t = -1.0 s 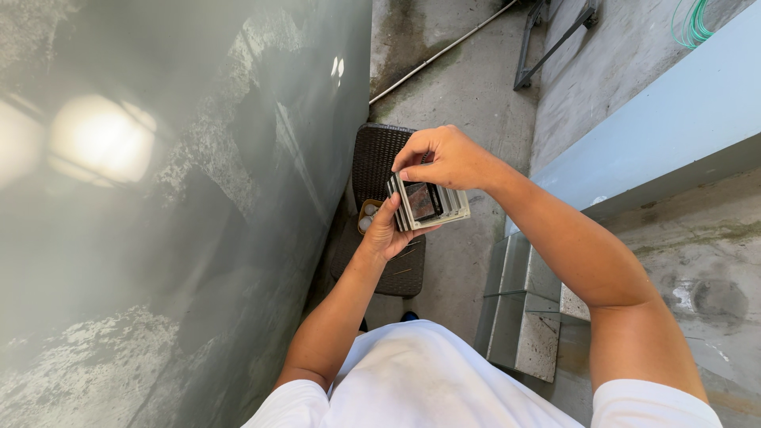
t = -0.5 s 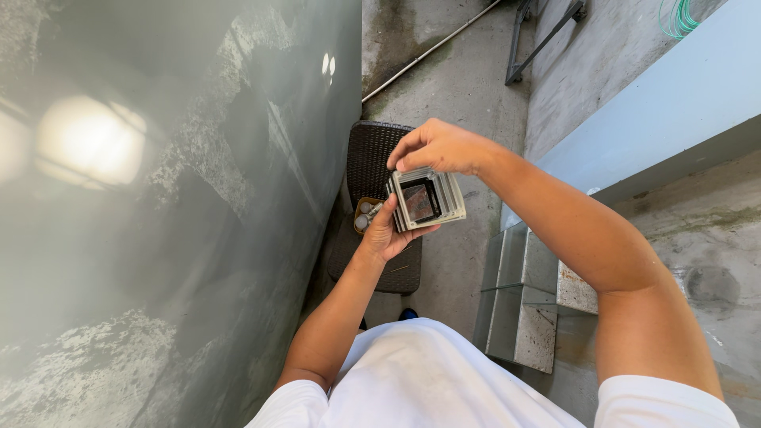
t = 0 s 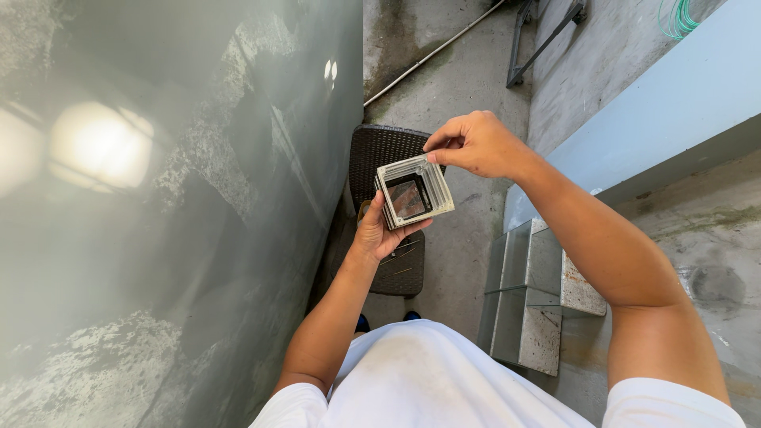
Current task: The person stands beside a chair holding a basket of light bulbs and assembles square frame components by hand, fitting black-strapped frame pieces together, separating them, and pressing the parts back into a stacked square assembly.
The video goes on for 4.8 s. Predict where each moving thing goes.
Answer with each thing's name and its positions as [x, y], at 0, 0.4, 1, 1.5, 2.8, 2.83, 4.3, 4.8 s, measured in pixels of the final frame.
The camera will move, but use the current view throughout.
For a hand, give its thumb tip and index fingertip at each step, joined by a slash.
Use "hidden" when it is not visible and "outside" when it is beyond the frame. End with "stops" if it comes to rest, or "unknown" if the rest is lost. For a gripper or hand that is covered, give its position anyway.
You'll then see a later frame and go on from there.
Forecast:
stack of square frames: [414, 193] [415, 194] [407, 193] [407, 191] [400, 188] [401, 188] [408, 210] [400, 206]
left hand: [376, 191]/[408, 180] [378, 194]/[408, 183] [370, 196]/[406, 182] [369, 192]/[406, 180] [365, 189]/[397, 180] [365, 189]/[397, 181] [379, 206]/[404, 198] [375, 203]/[401, 197]
right hand: [431, 160]/[429, 149] [433, 161]/[430, 152] [437, 146]/[428, 141] [429, 165]/[423, 152] [415, 151]/[411, 148] [415, 152]/[411, 149] [387, 191]/[384, 184] [388, 209]/[380, 190]

